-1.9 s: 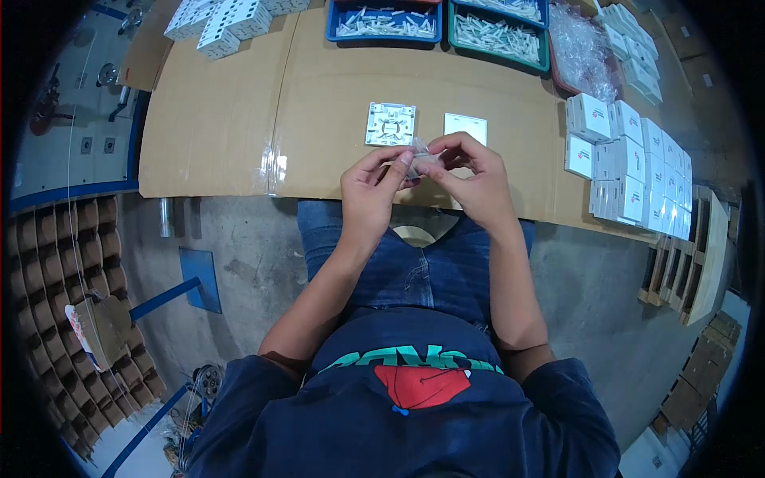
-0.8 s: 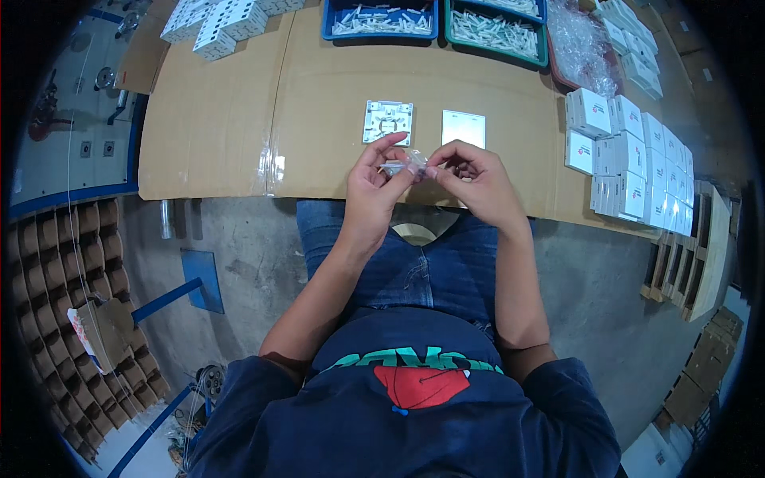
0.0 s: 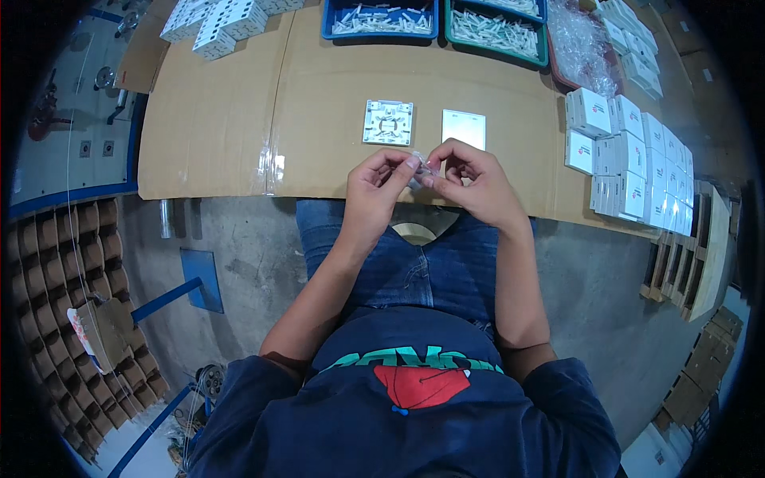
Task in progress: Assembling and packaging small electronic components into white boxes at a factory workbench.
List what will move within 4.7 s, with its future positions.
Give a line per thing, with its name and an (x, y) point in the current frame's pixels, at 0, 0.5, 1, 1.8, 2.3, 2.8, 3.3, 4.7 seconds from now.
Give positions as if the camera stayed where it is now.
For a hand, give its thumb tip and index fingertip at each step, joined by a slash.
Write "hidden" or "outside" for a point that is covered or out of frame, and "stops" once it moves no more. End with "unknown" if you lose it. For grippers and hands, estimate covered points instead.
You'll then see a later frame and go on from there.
right hand: (427, 182)/(430, 170) (429, 183)/(432, 172) (426, 190)/(439, 180) (432, 156)/(430, 139) (430, 156)/(428, 150) (431, 157)/(430, 154) stops

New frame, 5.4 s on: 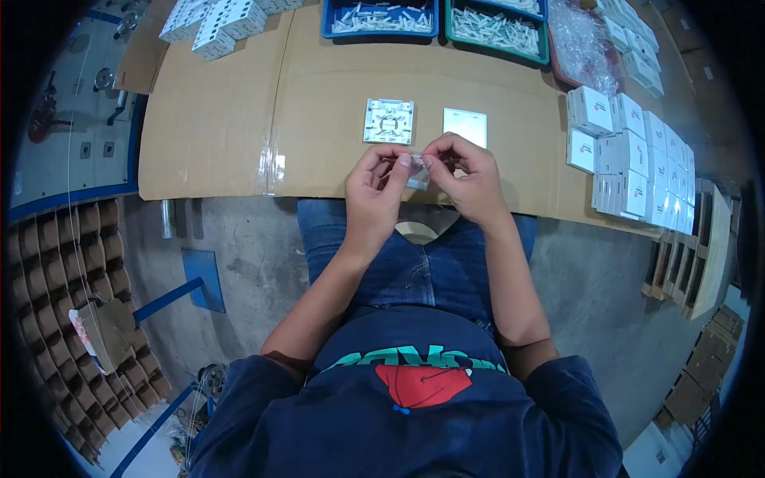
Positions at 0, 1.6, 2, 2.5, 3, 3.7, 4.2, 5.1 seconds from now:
small clear plastic bag of parts: (417, 172) (413, 160) (411, 169) (412, 173) (397, 174) (380, 130) (386, 125) (387, 139)
left hand: (405, 157)/(409, 149) (416, 167)/(410, 142) (408, 176)/(404, 152) (404, 169)/(411, 158) (386, 159)/(402, 164) (381, 134)/(386, 116) (382, 122)/(389, 110) (375, 138)/(372, 131)
right hand: (425, 161)/(426, 157) (429, 159)/(420, 143) (427, 170)/(417, 155) (435, 167)/(420, 163) (422, 169)/(413, 164) (408, 132)/(411, 128) (409, 132)/(410, 129) (404, 143)/(405, 138)

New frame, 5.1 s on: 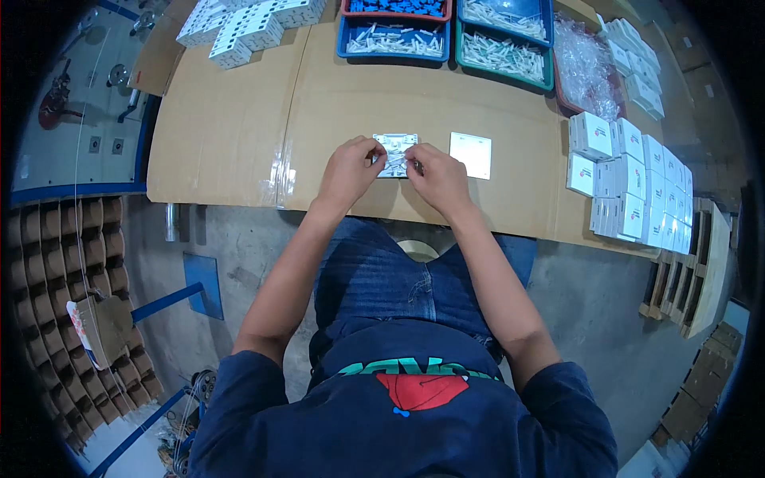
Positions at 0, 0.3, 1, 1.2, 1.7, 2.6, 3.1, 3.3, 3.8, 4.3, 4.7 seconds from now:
small clear plastic bag of parts: (396, 160) (393, 160) (390, 165) (391, 165) (394, 167) (396, 160) (408, 150) stops
white square plastic box base: (396, 155) (393, 157) (391, 161) (391, 163) (394, 163) (395, 158) (398, 155) (407, 149) stops
left hand: (383, 158)/(381, 151) (383, 157)/(377, 150) (378, 162)/(373, 155) (377, 167)/(372, 157) (382, 172)/(376, 157) (386, 174)/(384, 165) (394, 181)/(367, 141) (399, 178)/(380, 135) (405, 181)/(386, 125) stops
right hand: (411, 164)/(412, 160) (408, 166)/(410, 162) (405, 169)/(408, 165) (406, 168)/(409, 164) (409, 168)/(411, 164) (412, 159)/(413, 154) (440, 144)/(438, 141) (453, 149)/(452, 146) (476, 174)/(475, 164) (499, 180)/(503, 165) (498, 130)/(501, 115)

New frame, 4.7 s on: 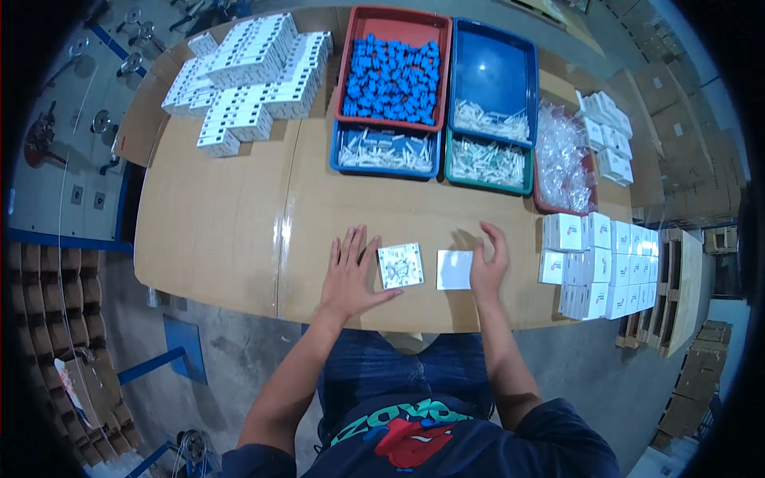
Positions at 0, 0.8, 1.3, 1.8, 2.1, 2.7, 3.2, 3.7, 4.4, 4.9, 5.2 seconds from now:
small blue connector: hidden hidden (426, 73) (444, 125) (452, 185) (432, 247) (430, 236) (394, 251) (387, 249) stops
right hand: (480, 239)/(483, 226) (414, 56)/(416, 48) (424, 62)/(418, 64) (458, 128)/(446, 121) (463, 189)/(451, 175) (443, 235)/(426, 232) (443, 237)/(424, 227) (398, 258)/(396, 239) (393, 257)/(388, 238) (391, 257)/(388, 236) (385, 275)/(389, 244)

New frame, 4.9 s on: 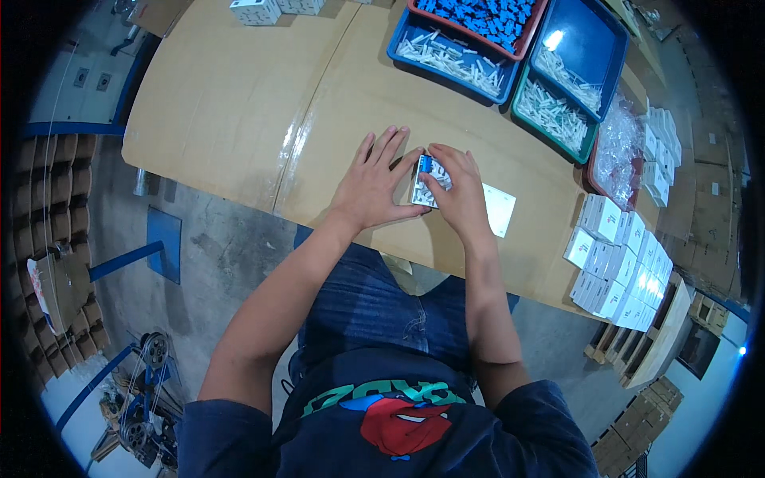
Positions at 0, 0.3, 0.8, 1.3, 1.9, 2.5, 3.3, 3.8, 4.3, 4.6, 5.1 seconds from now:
small clear plastic bag of parts: (427, 189) (427, 189) (427, 189) (427, 189) (441, 185) (430, 229) hidden hidden hidden hidden hidden
white square plastic box base: (435, 183) (435, 183) (435, 183) (435, 183) (438, 178) (429, 222) (458, 228) (457, 217) (461, 216) (452, 223) (450, 225)
white square lid with logo: (497, 210) (497, 210) (497, 210) (497, 210) (521, 221) (530, 251) (511, 302) (498, 284) (495, 275) (489, 275) (473, 260)
small blue connector: (426, 164) (424, 166) (424, 166) (424, 166) (421, 159) (418, 196) (471, 209) (470, 202) hidden hidden hidden
left hand: (426, 208)/(421, 147) (420, 204)/(422, 149) (414, 198)/(420, 146) (421, 205)/(420, 146) (427, 207)/(420, 147) (395, 199)/(431, 188) (443, 210)/(486, 212) (447, 209)/(481, 210) (452, 213)/(482, 215) (465, 248)/(470, 222) (445, 236)/(454, 211)
right hand: (427, 176)/(431, 151) (415, 194)/(429, 161) (410, 188)/(429, 155) (488, 211)/(515, 199) (498, 206)/(512, 206) (538, 226)/(515, 197) (461, 277)/(506, 224) (450, 269)/(496, 212) (452, 270)/(498, 213) (445, 274)/(489, 216) (450, 265)/(456, 245)

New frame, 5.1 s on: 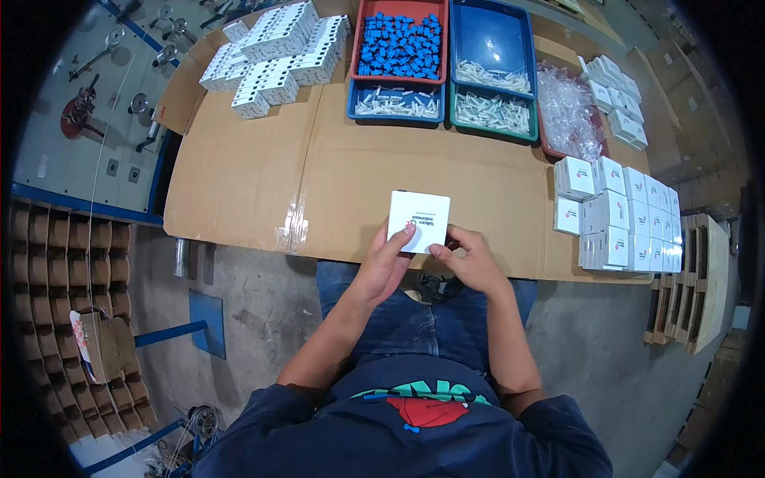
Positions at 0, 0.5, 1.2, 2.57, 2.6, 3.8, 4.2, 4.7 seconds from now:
white square plastic box base: (417, 221) (406, 221) (423, 224) (414, 249) (414, 250) (432, 243) stops
white square lid with logo: (418, 223) (406, 225) (405, 220) (412, 262) (412, 263) (430, 254) stops
left hand: (409, 225)/(417, 210) (404, 232)/(408, 214) (387, 228)/(416, 217) (407, 270)/(419, 238) (408, 270)/(419, 238) (423, 260)/(421, 225) (417, 263)/(414, 229) (417, 257)/(415, 226)
right hand: (427, 253)/(433, 239) (418, 255)/(437, 251) (407, 251)/(432, 262) (428, 271)/(431, 233) (428, 271)/(431, 234) (435, 265)/(438, 228) (429, 266)/(430, 232) (426, 264)/(431, 229)

